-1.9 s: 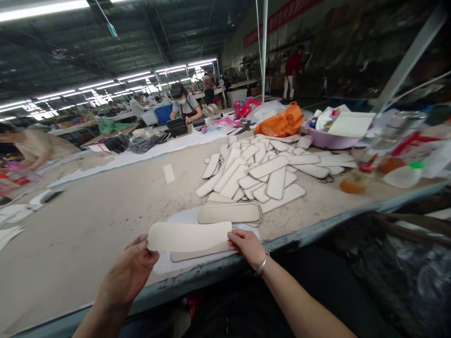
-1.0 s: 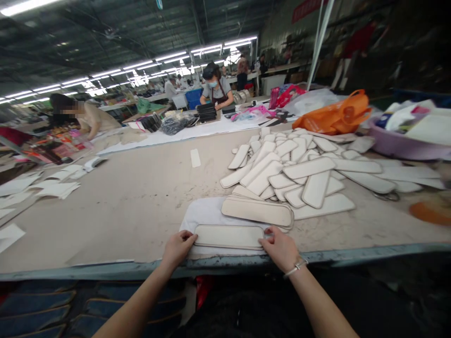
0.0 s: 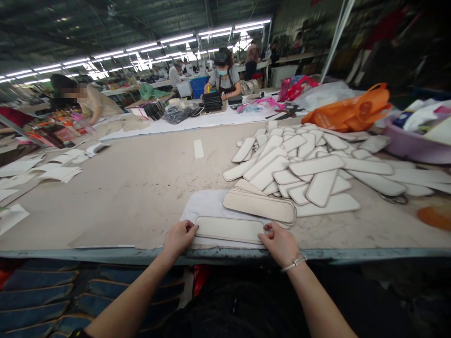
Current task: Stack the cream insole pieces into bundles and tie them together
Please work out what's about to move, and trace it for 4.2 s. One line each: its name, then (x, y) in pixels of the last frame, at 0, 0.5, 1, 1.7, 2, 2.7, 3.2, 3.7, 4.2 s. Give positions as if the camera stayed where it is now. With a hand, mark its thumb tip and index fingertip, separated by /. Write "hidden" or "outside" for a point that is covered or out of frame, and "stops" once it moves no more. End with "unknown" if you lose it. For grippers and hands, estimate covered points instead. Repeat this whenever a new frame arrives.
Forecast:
left hand: (196, 226)/(193, 232) (196, 226)/(193, 231) (197, 227)/(200, 222) (198, 227)/(200, 223) (197, 227)/(200, 218) (197, 228)/(199, 217) (206, 226)/(202, 213) (221, 243)/(218, 221) (208, 234)/(205, 216)
right hand: (263, 234)/(264, 230) (264, 234)/(264, 230) (263, 234)/(263, 230) (234, 252)/(240, 225) (247, 245)/(255, 222) (248, 244)/(256, 222) (248, 244)/(256, 222) (247, 245)/(256, 222) (253, 236)/(258, 218)

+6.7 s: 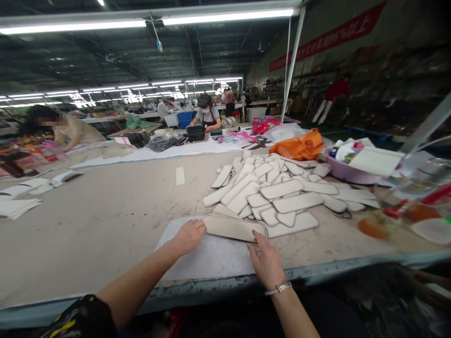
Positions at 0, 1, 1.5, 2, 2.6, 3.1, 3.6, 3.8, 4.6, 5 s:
cream insole sheet: (180, 176) (180, 176) (179, 176) (178, 176) (170, 260) (163, 285) (180, 274) (197, 262) (205, 255) (204, 254)
tan insole backing: (233, 229) (193, 247) (196, 254) stops
left hand: (202, 232)/(204, 233) (171, 203)/(172, 204) unknown
right hand: (250, 244)/(251, 231) (218, 269)/(217, 251) unknown

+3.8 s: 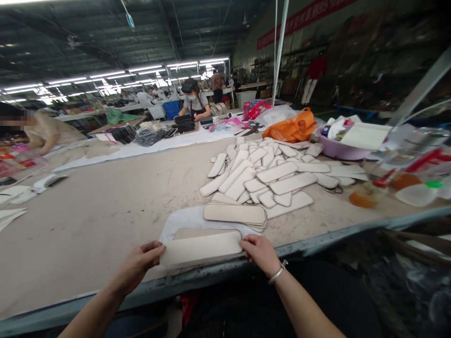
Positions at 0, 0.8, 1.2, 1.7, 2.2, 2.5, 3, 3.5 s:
cream insole sheet: (202, 249) (209, 241) stops
left hand: (163, 247)/(162, 253) (179, 232)/(177, 237) (180, 232)/(177, 238) (178, 236)/(175, 233) (174, 251)/(179, 246) (174, 250)/(179, 246) (175, 252)/(180, 246) (174, 252)/(179, 250)

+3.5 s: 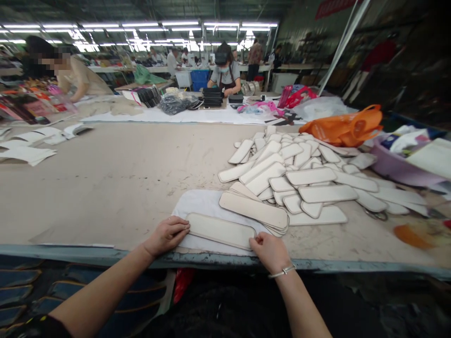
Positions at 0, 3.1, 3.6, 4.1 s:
cream insole sheet: (221, 231) hidden (243, 220) (249, 196)
tan insole backing: (220, 242) hidden (263, 199) (277, 174)

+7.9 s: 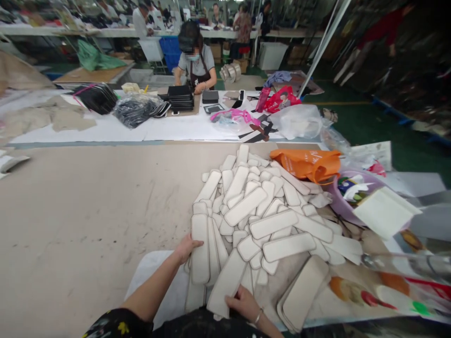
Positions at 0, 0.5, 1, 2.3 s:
bundle of cream insoles: (202, 250) (206, 256) (194, 258) (192, 250)
cream insole with dark edge: (227, 283) (216, 248) hidden hidden
left hand: (204, 243)/(203, 233) (205, 242)/(202, 236) (195, 245)/(196, 239) (180, 235)/(183, 233)
right hand: (227, 299)/(223, 290) (212, 258)/(220, 243) unknown

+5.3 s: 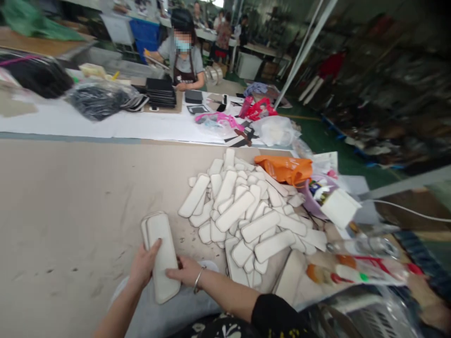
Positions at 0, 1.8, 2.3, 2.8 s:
bundle of cream insoles: hidden (273, 245) (259, 273) (258, 277)
left hand: (163, 240)/(158, 241) (243, 250)/(235, 242) (248, 265)/(244, 269) (245, 260)/(232, 254)
right hand: (166, 277)/(170, 264) (278, 257)/(273, 249) unknown

